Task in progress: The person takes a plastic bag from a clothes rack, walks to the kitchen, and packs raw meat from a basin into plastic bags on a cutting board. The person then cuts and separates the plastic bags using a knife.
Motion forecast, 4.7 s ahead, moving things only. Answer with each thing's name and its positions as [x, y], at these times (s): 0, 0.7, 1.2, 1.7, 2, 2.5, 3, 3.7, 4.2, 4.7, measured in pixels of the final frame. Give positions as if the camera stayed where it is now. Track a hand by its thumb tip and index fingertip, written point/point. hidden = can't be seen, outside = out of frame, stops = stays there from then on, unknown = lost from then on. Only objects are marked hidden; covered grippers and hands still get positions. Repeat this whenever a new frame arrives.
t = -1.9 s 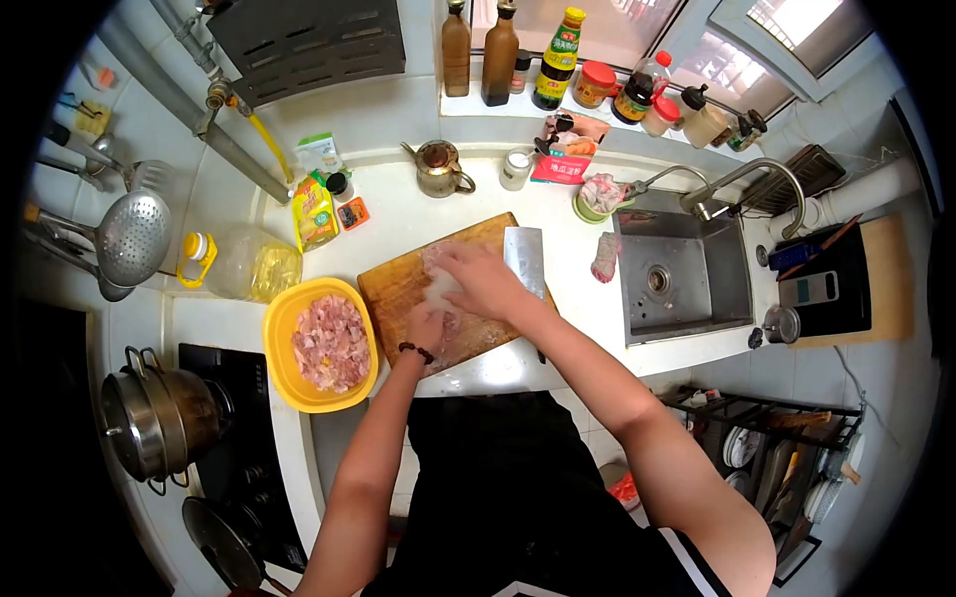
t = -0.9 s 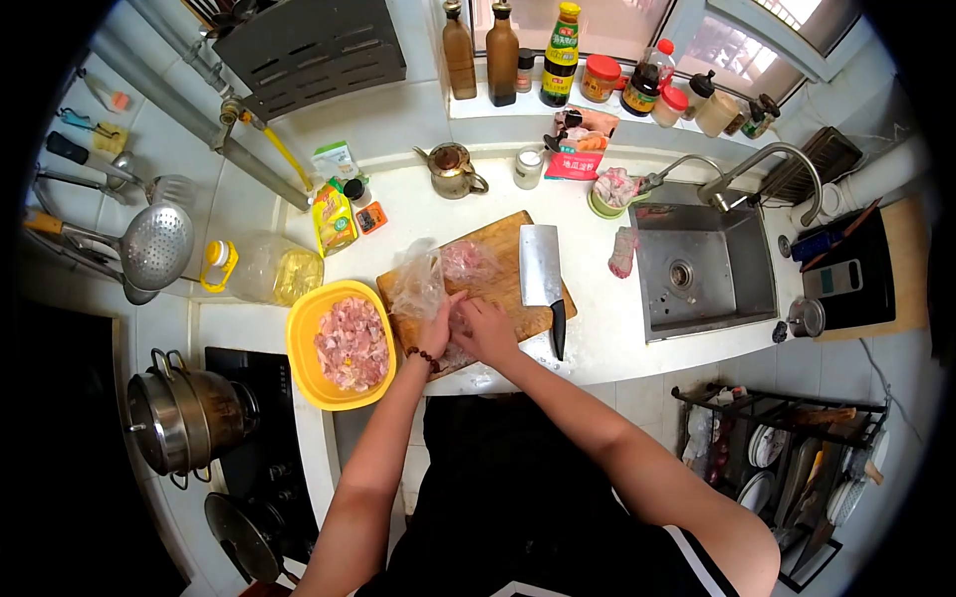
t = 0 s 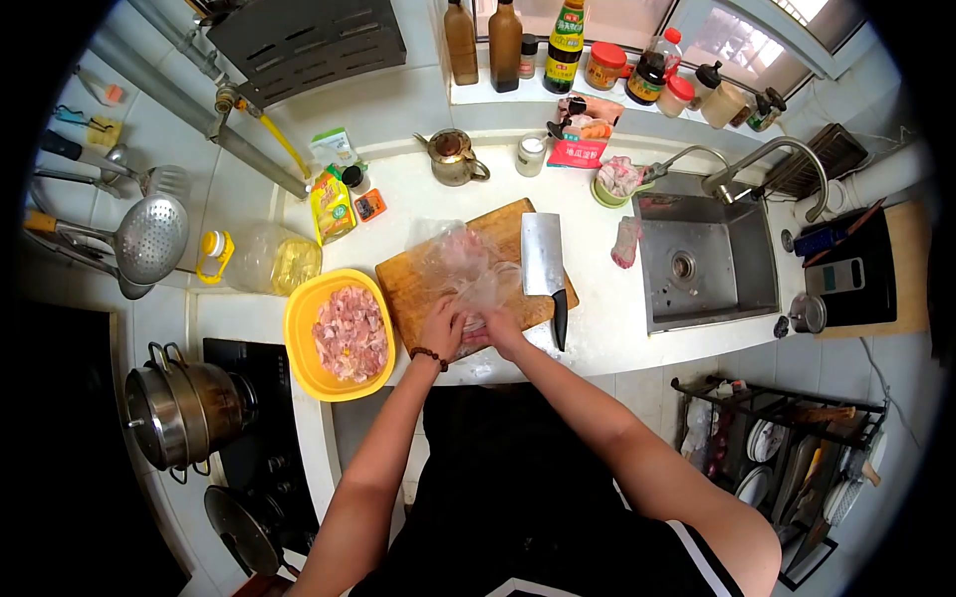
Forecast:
clear plastic bag with raw meat: [469, 298] [482, 303] [492, 301] [494, 300] [485, 297] [471, 291] [476, 286] [482, 306] [497, 299] [496, 295]
cleaver with black handle: [545, 264] [545, 264] [545, 264] [545, 264] [545, 264] [545, 264] [545, 264] [541, 262] [545, 262] [567, 251]
left hand: [462, 313]/[462, 298] [476, 321]/[475, 313] [488, 311]/[485, 298] [480, 304]/[479, 298] [468, 305]/[471, 300] [448, 303]/[447, 295] [482, 310]/[477, 295] [481, 328]/[478, 311] [497, 311]/[488, 293] [490, 317]/[485, 313]
right hand: [478, 308]/[467, 307] [493, 305]/[495, 307] [510, 298]/[521, 288] [509, 295]/[511, 297] [492, 290]/[490, 290] [490, 270]/[488, 269] [475, 283]/[476, 274] [527, 300]/[563, 275] [551, 328]/[556, 330] [569, 305]/[575, 313]

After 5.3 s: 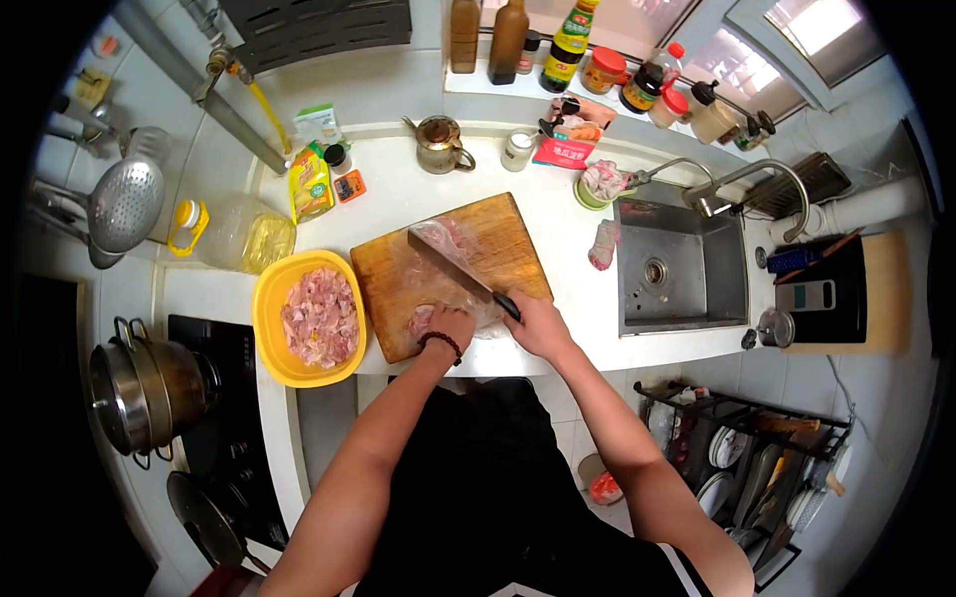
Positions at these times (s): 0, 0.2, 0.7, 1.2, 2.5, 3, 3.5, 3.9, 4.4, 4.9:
clear plastic bag with raw meat: [453, 310] [450, 315] [452, 309] [448, 312] [394, 306] [373, 309] [366, 297] [405, 289] [474, 371] [512, 345]
cleaver with black handle: [457, 270] [454, 289] [501, 273] [463, 298] [474, 292] [504, 291] [484, 295] [499, 299] stops
torn scrap of clear plastic: hidden hidden hidden hidden hidden hidden hidden hidden [613, 236] [677, 242]
left hand: [463, 325]/[461, 325] [460, 326]/[459, 324] [447, 323]/[448, 319] [449, 322]/[456, 313] [396, 287]/[392, 308] [363, 267]/[356, 300] [371, 250]/[353, 283] [409, 286]/[405, 300] [410, 368]/[455, 362] [453, 345]/[446, 332]
right hand: [505, 315]/[513, 310] [508, 318]/[513, 309] [543, 323]/[549, 314] [511, 320]/[517, 315] [501, 308]/[522, 316] [538, 323]/[555, 322] [511, 321]/[525, 303] [446, 293]/[432, 276] [573, 320]/[576, 302] [659, 301]/[645, 279]

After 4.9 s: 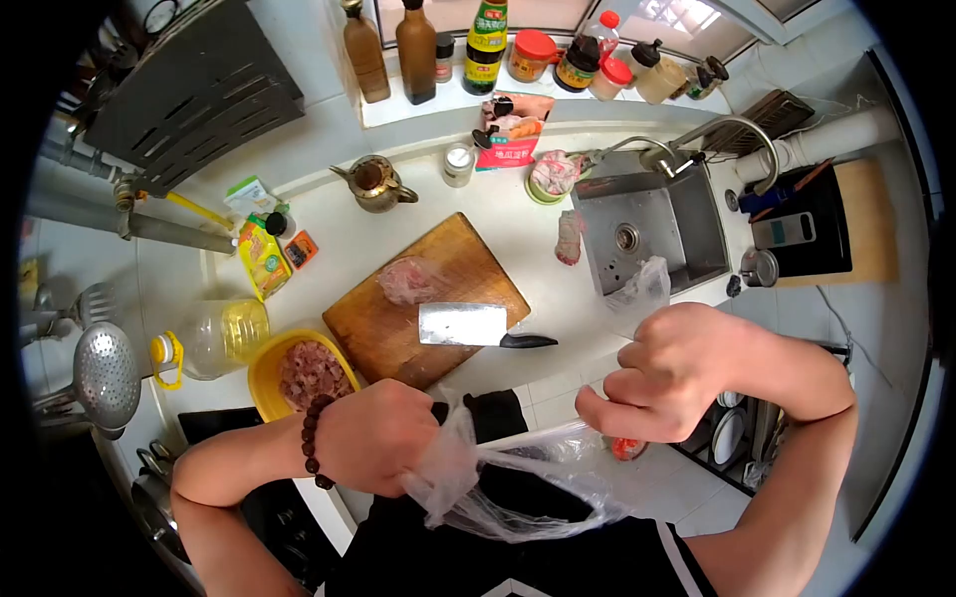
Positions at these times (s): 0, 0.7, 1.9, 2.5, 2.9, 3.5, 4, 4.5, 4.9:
clear plastic bag with raw meat: [493, 475] [423, 377] [416, 455] [390, 383] [399, 393] [399, 391] [402, 374] [406, 393] [404, 364]
torn scrap of clear plastic: [642, 290] hidden [576, 463] stops
left hand: [445, 475]/[436, 462] [403, 385]/[416, 371] [401, 441]/[407, 440] [329, 367]/[384, 392] [342, 371]/[402, 362] [350, 361]/[392, 343] [390, 368]/[416, 358] [387, 373]/[411, 365] [402, 364]/[402, 354]
right hand: [623, 396]/[606, 386] [564, 323]/[575, 318] [638, 362]/[650, 353] [413, 416]/[410, 360] [438, 453]/[415, 388] [425, 428]/[395, 375] [417, 419]/[408, 381] [413, 388]/[413, 381] [420, 358]/[415, 350]

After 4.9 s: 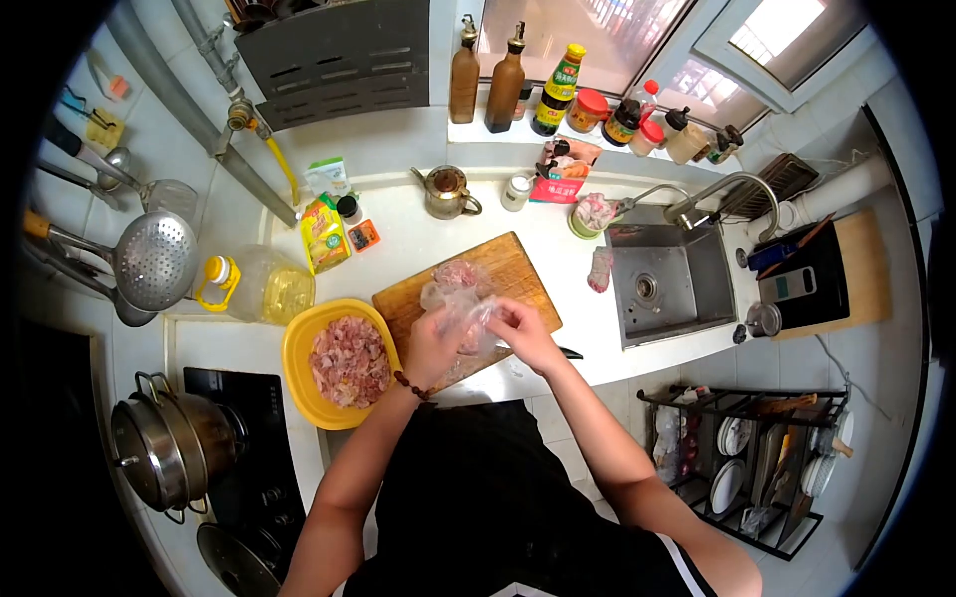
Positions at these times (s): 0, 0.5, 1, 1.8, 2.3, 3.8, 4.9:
clear plastic bag with raw meat: [469, 321] [462, 341] [475, 332] [469, 333] [467, 332] [460, 339] [460, 339]
cleaver with black handle: [565, 351] [565, 351] [565, 351] [520, 316] [549, 333] [474, 339] [471, 332]
left hand: [468, 320]/[468, 313] [458, 355]/[453, 347] [466, 332]/[458, 308] [466, 354]/[465, 338] [467, 350]/[462, 342] stops
right hand: [485, 317]/[481, 310] [474, 323]/[481, 313] [521, 328]/[520, 319] [539, 339]/[539, 315] [567, 378]/[574, 363] [492, 382]/[498, 385] [489, 378]/[494, 380]

